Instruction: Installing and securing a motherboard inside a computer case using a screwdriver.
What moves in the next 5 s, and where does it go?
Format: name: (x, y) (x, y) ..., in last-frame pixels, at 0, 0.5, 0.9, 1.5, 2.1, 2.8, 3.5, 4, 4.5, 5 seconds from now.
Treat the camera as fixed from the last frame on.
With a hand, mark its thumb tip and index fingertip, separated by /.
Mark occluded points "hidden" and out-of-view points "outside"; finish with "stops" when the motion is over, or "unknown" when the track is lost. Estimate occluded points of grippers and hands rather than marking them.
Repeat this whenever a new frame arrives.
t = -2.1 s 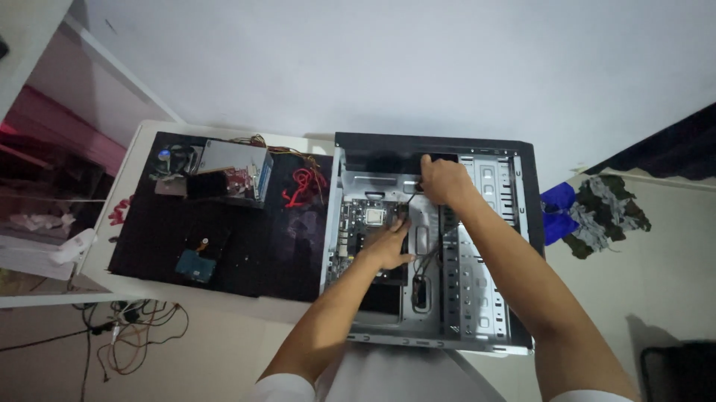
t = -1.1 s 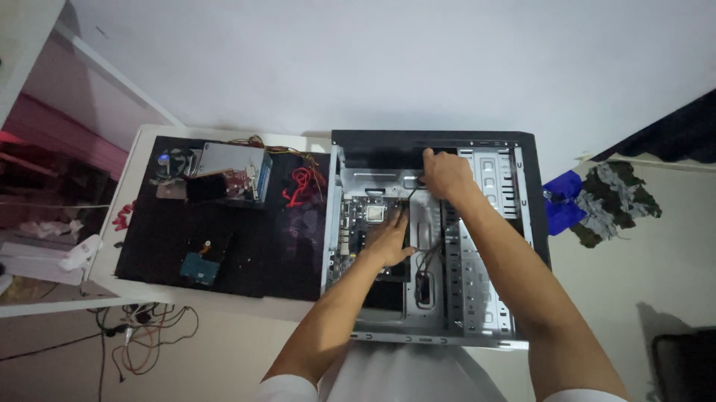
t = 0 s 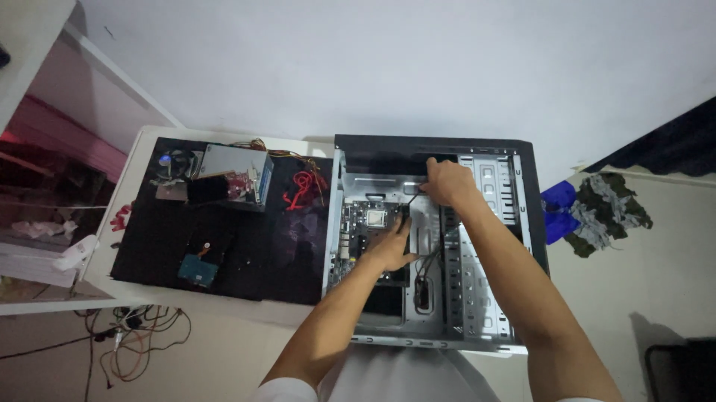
black-handled screwdriver: (425, 185) (422, 186) (419, 187) (420, 187) (420, 187) (416, 189) (411, 193) (413, 193) stops
right hand: (425, 189)/(435, 168) (423, 192)/(431, 167) (423, 192)/(427, 168) (420, 189)/(428, 173) (421, 188)/(428, 167) (423, 184)/(423, 172) (416, 185)/(417, 168) (420, 189)/(420, 169) (416, 184)/(422, 168) (419, 183)/(426, 164)

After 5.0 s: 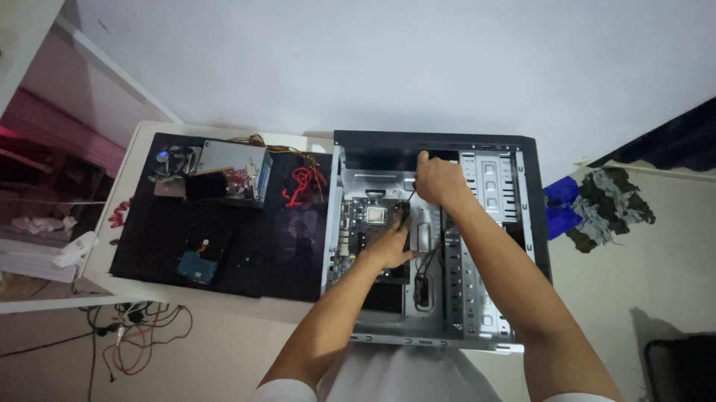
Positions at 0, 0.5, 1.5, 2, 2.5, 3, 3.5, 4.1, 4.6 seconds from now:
left hand: (418, 255)/(411, 220) (418, 257)/(410, 225) (417, 255)/(410, 222) (419, 256)/(411, 221) (405, 254)/(387, 213) (405, 259)/(368, 216) (381, 254)/(362, 215) (381, 260)/(361, 214) (384, 263)/(361, 215)

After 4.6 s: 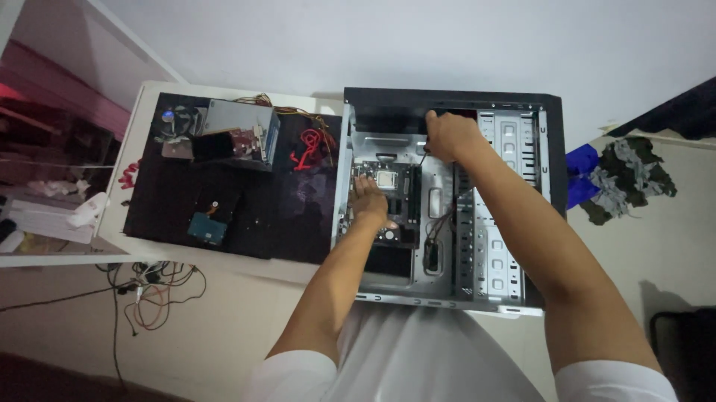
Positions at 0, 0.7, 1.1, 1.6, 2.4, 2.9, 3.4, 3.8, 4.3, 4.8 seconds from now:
left hand: (392, 230)/(370, 181) (393, 230)/(370, 181) (394, 230)/(370, 181) (394, 230)/(371, 181) (394, 230)/(370, 181) (394, 230)/(370, 181) (395, 231)/(371, 182) (383, 205)/(370, 178) (384, 218)/(372, 180) (387, 228)/(371, 181)
right hand: (429, 144)/(436, 121) (435, 143)/(442, 131) (437, 151)/(441, 130) (430, 150)/(440, 139) (434, 149)/(438, 135) (437, 155)/(445, 144) (434, 151)/(437, 148) (432, 151)/(435, 149) (440, 153)/(446, 146) (446, 148)/(447, 149)

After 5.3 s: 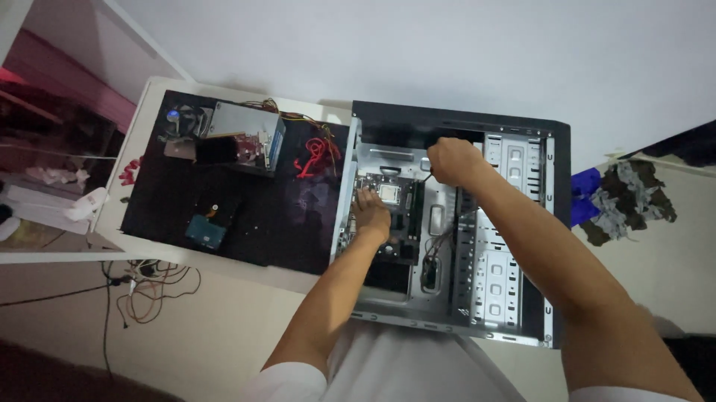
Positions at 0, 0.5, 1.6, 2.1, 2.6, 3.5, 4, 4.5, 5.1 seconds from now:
black-handled screwdriver: (432, 173) (435, 174) (436, 167) (431, 170) (432, 168) (556, 209) (607, 272) (605, 250) (593, 247)
left hand: (387, 223)/(373, 191) (382, 231)/(373, 193) (384, 232)/(373, 191) (381, 222)/(374, 191) (381, 241)/(373, 192) (363, 220)/(346, 233) (235, 236)/(237, 237) (247, 241)/(241, 239) (248, 233)/(245, 236)
right hand: (437, 168)/(442, 166) (438, 174)/(445, 170) (445, 167)/(447, 166) (432, 168)/(438, 162) (438, 166)/(442, 164) (569, 210)/(556, 222) (615, 266)/(605, 260) (614, 267)/(598, 263) (606, 265)/(594, 277)

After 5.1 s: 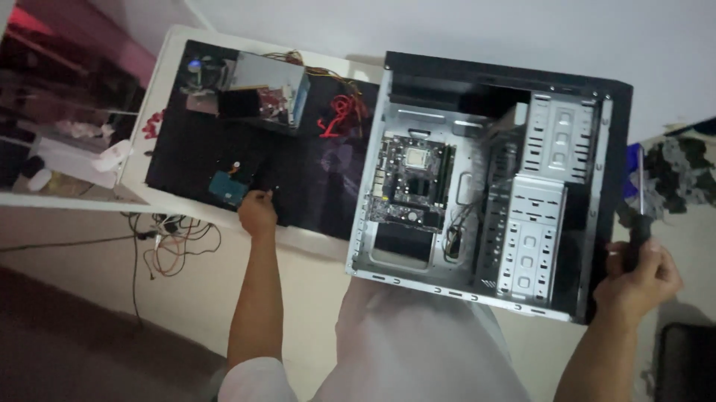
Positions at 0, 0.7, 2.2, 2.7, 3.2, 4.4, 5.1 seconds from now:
black-handled screwdriver: (640, 221) (638, 222) (458, 252) (462, 253) (464, 246) (471, 238) (468, 233)
small silver screw: hidden hidden (384, 210) (392, 212) (400, 205) hidden hidden
left hand: (268, 192)/(265, 195) (267, 191)/(267, 191) (382, 207)/(392, 210) (388, 207)/(399, 212) (398, 199)/(402, 202) (450, 208)/(446, 176) (441, 210)/(436, 176)
right hand: (653, 241)/(637, 253) (649, 243)/(634, 254) (484, 273)/(481, 259) (486, 272)/(485, 260) (478, 266)/(484, 253) (480, 250)/(483, 237) (476, 245)/(481, 234)

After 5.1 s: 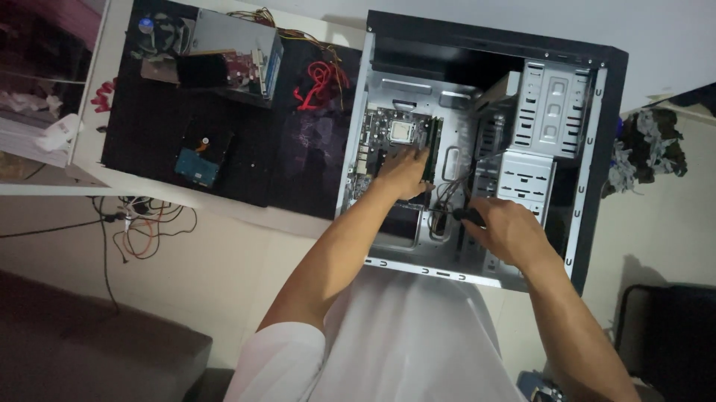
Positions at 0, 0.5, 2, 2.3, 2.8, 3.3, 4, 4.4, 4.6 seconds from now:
black-handled screwdriver: (459, 213) (451, 210) (447, 205) (446, 207) (449, 200) (444, 205) stops
left hand: (430, 188)/(425, 152) (430, 186)/(424, 150) (424, 212)/(423, 155) (425, 203)/(425, 155) (425, 208)/(424, 149) (424, 213)/(425, 152) (424, 207)/(424, 152) stops
right hand: (467, 225)/(472, 213) (458, 220)/(462, 208) (443, 218)/(457, 197) (456, 216)/(452, 194) (458, 211)/(459, 189) (449, 215)/(459, 198) (463, 210)/(453, 191) (456, 216)/(455, 195) (454, 217)/(454, 194)

